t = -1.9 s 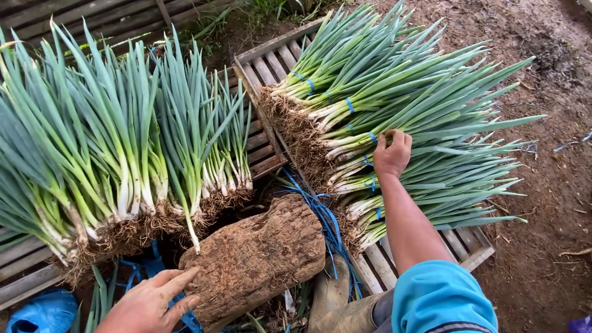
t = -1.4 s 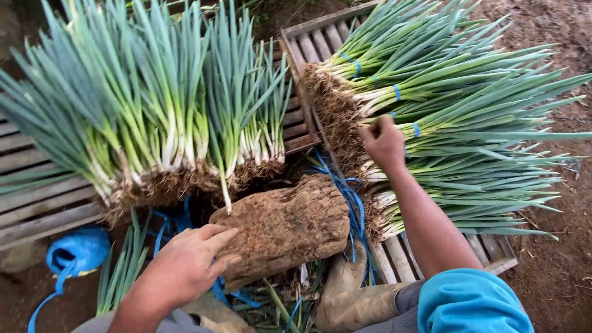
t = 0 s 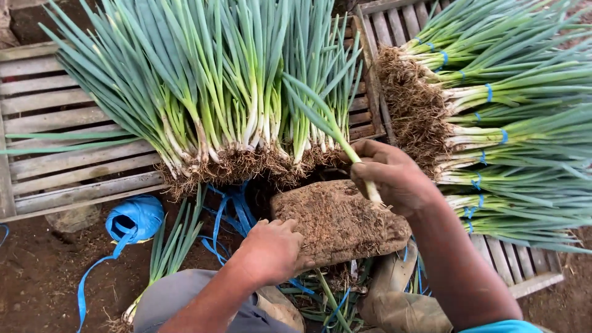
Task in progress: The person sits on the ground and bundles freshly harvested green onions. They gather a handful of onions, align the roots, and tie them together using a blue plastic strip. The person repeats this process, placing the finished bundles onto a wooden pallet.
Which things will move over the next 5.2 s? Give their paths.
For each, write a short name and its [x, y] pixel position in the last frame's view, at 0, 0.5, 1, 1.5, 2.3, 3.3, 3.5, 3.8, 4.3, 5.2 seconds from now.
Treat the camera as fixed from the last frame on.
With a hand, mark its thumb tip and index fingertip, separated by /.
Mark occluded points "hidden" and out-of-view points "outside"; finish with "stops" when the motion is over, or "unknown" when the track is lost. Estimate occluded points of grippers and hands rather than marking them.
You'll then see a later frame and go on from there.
untied bunch of long green onions: [333, 131] [310, 135] [205, 115] [213, 108] [319, 135] [287, 129] [276, 127] [272, 134] [162, 125] [191, 126]
left hand: [313, 264]/[298, 248] [301, 176]/[308, 153] [241, 151]/[242, 136] [238, 137]/[247, 133] [310, 174]/[307, 172] [302, 192]/[280, 167] [307, 191]/[260, 164] [319, 192]/[311, 171] [270, 166]/[260, 168] [292, 176]/[281, 173]
right hand: [354, 171]/[348, 160] [321, 212]/[312, 186] [308, 143]/[320, 137] [306, 137]/[309, 134] [321, 203]/[323, 179] [305, 218]/[308, 190] [310, 219]/[314, 189] [303, 231]/[300, 208] [322, 241]/[317, 223] [334, 213]/[327, 203]

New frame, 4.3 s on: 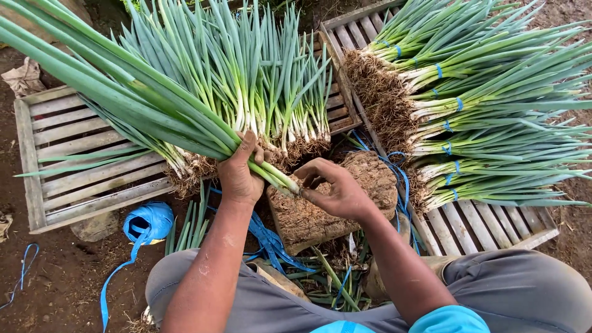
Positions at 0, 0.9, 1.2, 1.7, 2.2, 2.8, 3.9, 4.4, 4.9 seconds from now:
untied bunch of long green onions: [166, 111] [189, 113] [184, 113] [168, 107] [136, 112] [149, 129] [181, 116] [182, 119] [170, 119]
left hand: [252, 133]/[245, 137] [273, 143]/[264, 143] [268, 141]/[257, 138] [249, 135]/[243, 137] [221, 129]/[216, 135] [214, 132]/[204, 139] [242, 136]/[232, 139] [242, 135]/[232, 137] [234, 136]/[228, 138]
right hand: [303, 192]/[296, 175] [311, 168]/[305, 163] [293, 190]/[295, 181] [309, 184]/[314, 185] [320, 236]/[321, 231] [371, 184]/[390, 167] [394, 190]/[408, 183] [334, 258]/[345, 226] [324, 263]/[321, 235]

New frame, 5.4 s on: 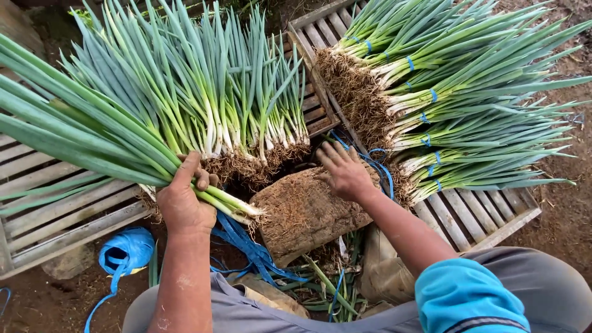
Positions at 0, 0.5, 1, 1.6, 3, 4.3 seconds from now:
untied bunch of long green onions: [106, 143] [121, 141] [114, 137] [127, 131] [138, 127] [193, 117]
left hand: [196, 154]/[186, 158] [200, 154]/[190, 157] [193, 153]/[184, 156] [202, 148]/[191, 152] [212, 152]/[206, 152] [278, 153]/[261, 137]
right hand: [315, 176]/[317, 153] [317, 186]/[315, 161] [317, 175]/[325, 165] [317, 150]/[326, 139] [315, 114]/[319, 115] [280, 186]/[279, 170]

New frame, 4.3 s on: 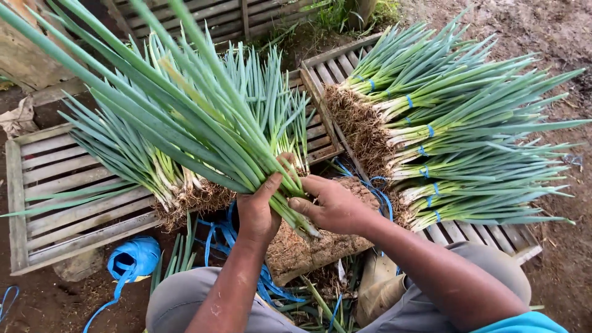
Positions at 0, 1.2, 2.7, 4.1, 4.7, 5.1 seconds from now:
untied bunch of long green onions: [217, 139] [187, 157] [202, 144] [209, 137] [214, 137] [251, 138]
left hand: [287, 174]/[273, 159] [264, 196]/[255, 166] [269, 192]/[263, 170] [259, 169]/[256, 153] [270, 165]/[256, 156] [299, 178]/[283, 171]
right hand: [286, 202]/[286, 189] [344, 215]/[331, 203] [317, 240]/[318, 234] [313, 268]/[324, 265] [328, 237]/[320, 217] [303, 240]/[302, 223]

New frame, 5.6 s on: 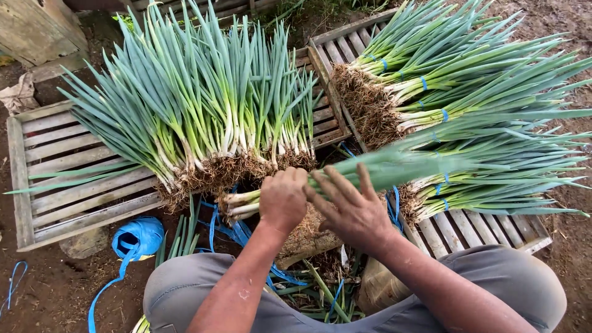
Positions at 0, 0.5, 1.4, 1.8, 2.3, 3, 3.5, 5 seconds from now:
untied bunch of long green onions: [347, 178] [356, 204] [362, 204] [373, 191] [294, 120] [247, 121] [226, 103] [339, 166]
left hand: [305, 184]/[302, 184] [325, 198]/[327, 198] [270, 172]/[247, 144] [321, 230]/[324, 173] [327, 190]/[327, 179] [311, 180]/[299, 139] [292, 156]/[277, 128] [292, 167]/[292, 161]
right hand: [317, 225]/[304, 187] [350, 221]/[341, 190] [351, 202]/[352, 197] [352, 194]/[345, 188] [341, 148]/[316, 131] [319, 195]/[314, 181] [351, 183]/[345, 167] [358, 169]/[365, 154]

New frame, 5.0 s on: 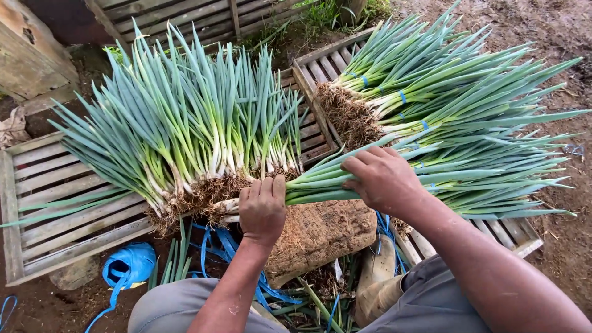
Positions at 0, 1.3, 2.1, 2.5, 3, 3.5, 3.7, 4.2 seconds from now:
untied bunch of long green onions: [324, 182] [302, 194] [244, 134] [219, 138] [122, 149] [119, 139] [125, 132] [125, 133]
small green onion sprig: hidden hidden hidden hidden [297, 136] [297, 136] [297, 136] [310, 137]
left hand: [279, 185]/[279, 180] [263, 206]/[268, 185] [280, 195]/[275, 186] [252, 188]/[255, 166] [182, 181]/[174, 160] [183, 165]/[171, 146] [186, 159]/[173, 143] [185, 159]/[174, 141]
right hand: [342, 184]/[347, 169] [347, 209]/[348, 211] [374, 252]/[372, 232] [402, 289]/[398, 287] [328, 224]/[326, 221] [307, 176]/[313, 168] [305, 167]/[313, 161] [315, 167]/[314, 161]

